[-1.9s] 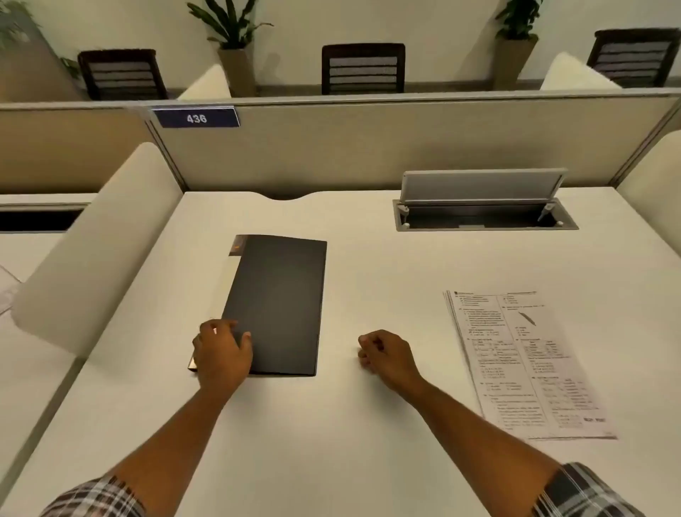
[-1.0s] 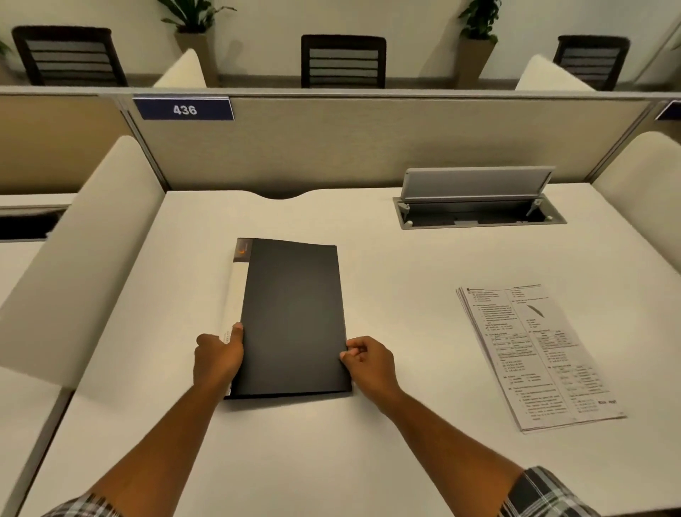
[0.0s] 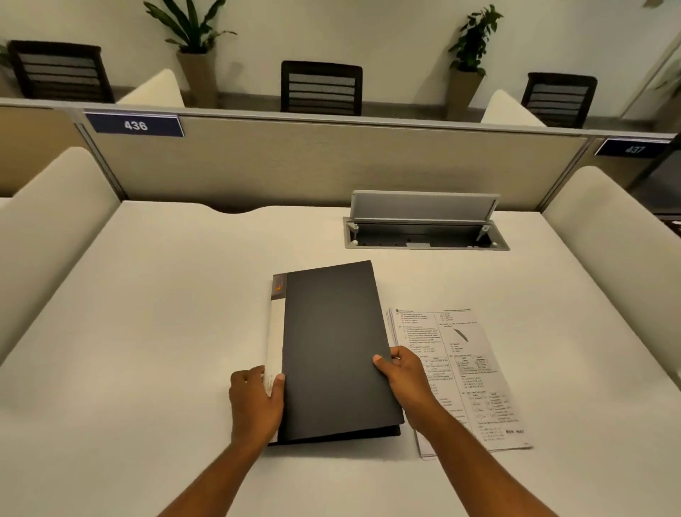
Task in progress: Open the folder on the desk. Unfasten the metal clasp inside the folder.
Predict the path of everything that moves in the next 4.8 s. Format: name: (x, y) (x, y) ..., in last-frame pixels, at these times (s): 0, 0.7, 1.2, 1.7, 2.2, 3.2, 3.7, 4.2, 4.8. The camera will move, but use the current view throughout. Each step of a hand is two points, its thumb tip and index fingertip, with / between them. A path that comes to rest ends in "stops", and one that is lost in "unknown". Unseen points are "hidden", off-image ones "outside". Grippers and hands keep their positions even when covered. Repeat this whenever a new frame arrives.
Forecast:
black folder with metal clasp: (332, 352) (315, 361) (262, 357) stops
left hand: (281, 376)/(268, 372) (277, 413)/(272, 378) (191, 395)/(190, 408) (144, 399)/(89, 430) (244, 386)/(223, 352) (267, 385)/(249, 351) stops
right hand: (377, 355)/(379, 362) (322, 340)/(321, 328) (305, 387)/(317, 345) (305, 390)/(316, 345) (295, 378)/(311, 341) (265, 362)/(283, 347) (266, 365)/(284, 347) (265, 338)/(261, 356) (277, 306)/(281, 302)

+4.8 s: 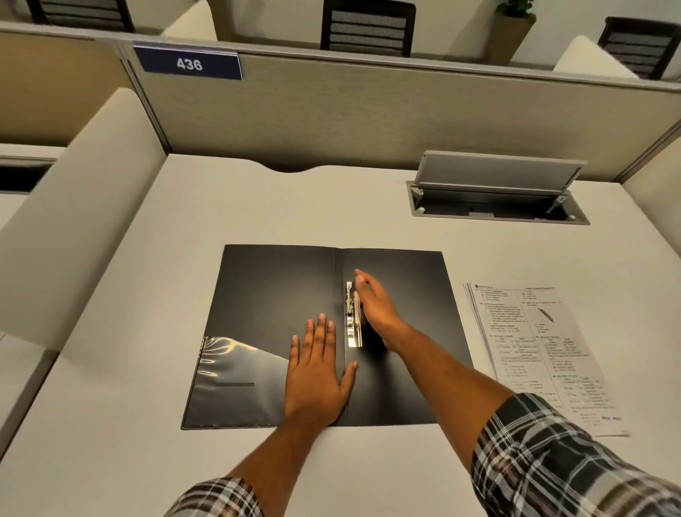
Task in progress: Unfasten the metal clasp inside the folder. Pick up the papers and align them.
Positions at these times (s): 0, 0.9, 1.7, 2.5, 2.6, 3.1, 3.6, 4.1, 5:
stack of printed papers: (542, 356) (542, 356) (542, 356) (541, 356) (543, 355) (587, 297) (616, 315) (606, 313) (570, 304)
left hand: (355, 358)/(328, 321) (390, 351)/(372, 313) (522, 385)/(503, 331) (525, 385)/(506, 330) (528, 386)/(507, 330) (553, 285)/(539, 277) (604, 296)/(585, 282) (583, 303)/(579, 290) (536, 290)/(523, 290)
right hand: (359, 277)/(356, 272) (424, 323)/(418, 321) (545, 335)/(546, 283) (570, 343)/(566, 329) (575, 345)/(570, 331) (630, 305)/(634, 292) (656, 312)/(668, 296) (643, 318)/(644, 302) (613, 301)/(609, 293)

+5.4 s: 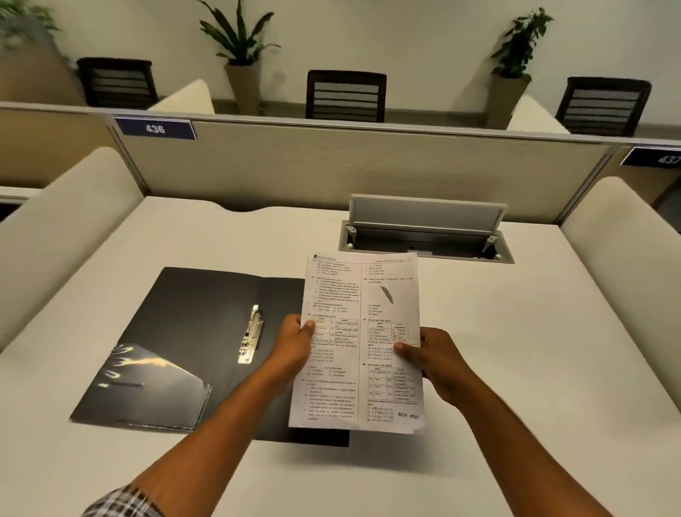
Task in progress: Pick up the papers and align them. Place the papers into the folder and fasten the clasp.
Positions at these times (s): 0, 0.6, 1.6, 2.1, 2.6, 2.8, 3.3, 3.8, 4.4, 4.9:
stack of printed papers: (360, 340) (302, 341) (303, 346) (298, 347) (297, 346) (296, 345) (295, 347) (293, 346) (296, 349) (297, 350)
left hand: (311, 319)/(313, 322) (258, 320)/(266, 321) (233, 348)/(237, 323) (230, 347)/(237, 323) (231, 348)/(236, 323) (231, 348)/(236, 324) (230, 344)/(233, 318) (286, 291)/(291, 276) (298, 294)/(304, 281) (296, 296)/(304, 284)
right hand: (394, 346)/(391, 338) (331, 347)/(330, 344) (324, 353)/(325, 350) (321, 350)/(324, 346) (320, 336)/(334, 343) (320, 334)/(339, 339) (333, 337)/(348, 338) (316, 407)/(342, 380) (320, 422)/(338, 390) (319, 421)/(339, 393)

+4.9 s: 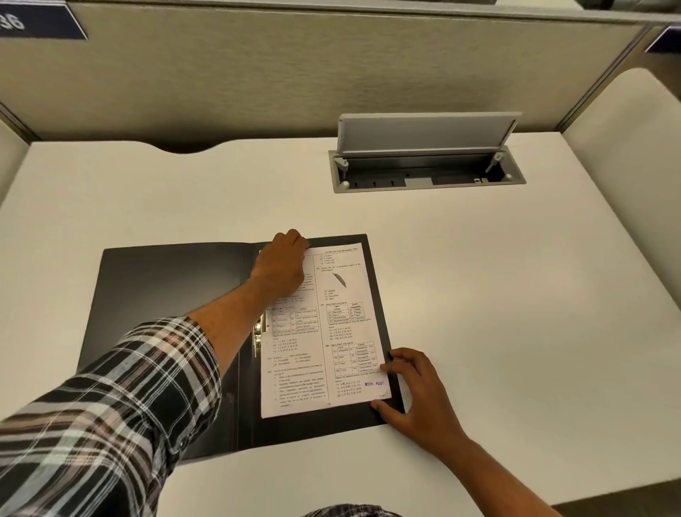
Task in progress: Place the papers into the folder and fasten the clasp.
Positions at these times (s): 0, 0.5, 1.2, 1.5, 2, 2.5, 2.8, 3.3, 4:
left hand: (301, 262)/(306, 244) (303, 259)/(306, 244) (254, 275)/(250, 265) (259, 279)/(258, 271) (261, 281)/(258, 274) (257, 286)/(251, 272) (238, 329)/(230, 304) (245, 359)/(229, 324) (241, 359)/(231, 325)
right hand: (372, 405)/(383, 367) (371, 403)/(382, 366) (364, 300)/(375, 291) (360, 301)/(369, 293) (359, 301)/(370, 292) (365, 297)/(374, 292) (300, 300)/(301, 298) (250, 280)/(249, 275) (242, 297)/(245, 303)

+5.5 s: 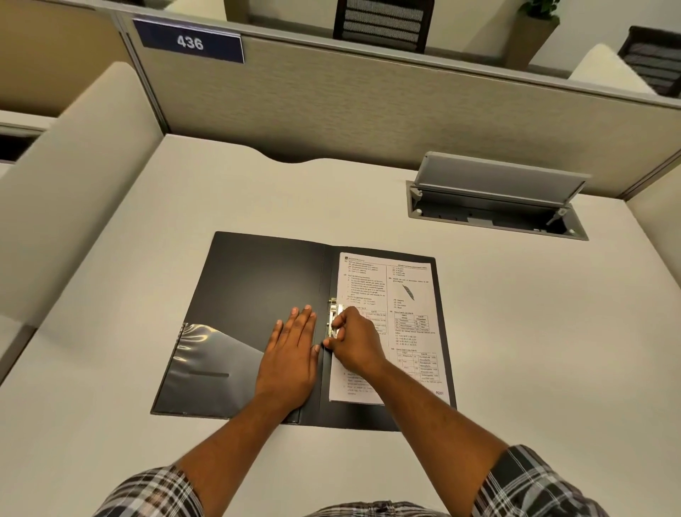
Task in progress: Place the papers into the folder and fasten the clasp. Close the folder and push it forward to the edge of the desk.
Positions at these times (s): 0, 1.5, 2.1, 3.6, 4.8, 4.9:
black folder with metal clasp: (319, 330) (319, 330) (318, 332) (386, 340) (385, 331) (382, 321)
left hand: (323, 342)/(312, 312) (244, 366)/(217, 352) (219, 343)/(189, 335) (364, 367)/(349, 334) (347, 337)/(334, 334) (343, 325)/(329, 322)
right hand: (324, 340)/(335, 325) (426, 355)/(443, 337) (425, 370)/(440, 343) (462, 353)/(460, 345) (450, 345)/(457, 334) (444, 337)/(451, 324)

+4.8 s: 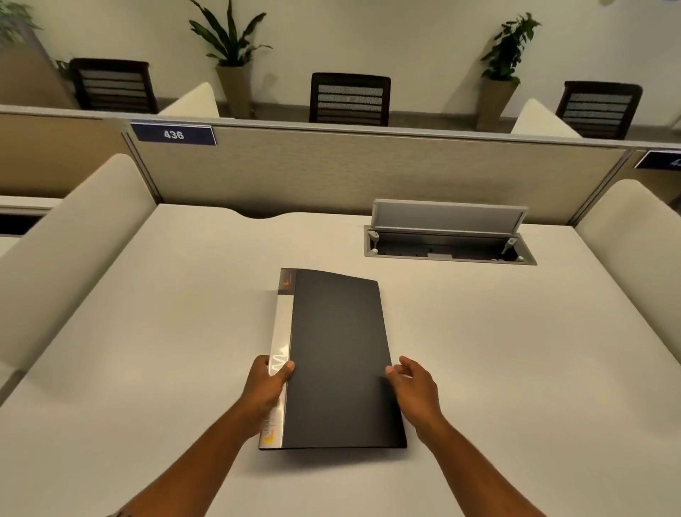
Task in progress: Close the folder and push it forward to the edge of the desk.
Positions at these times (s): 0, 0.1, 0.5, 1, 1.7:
black folder with metal clasp: (333, 358) (330, 349) (323, 306) (316, 271) (320, 262)
left hand: (291, 363)/(281, 362) (287, 353)/(278, 352) (284, 305)/(273, 300) (283, 268)/(269, 269) (287, 258)/(271, 255)
right hand: (389, 367)/(401, 357) (383, 360)/(394, 349) (371, 314)/(372, 312) (354, 274)/(358, 272) (352, 264)/(361, 266)

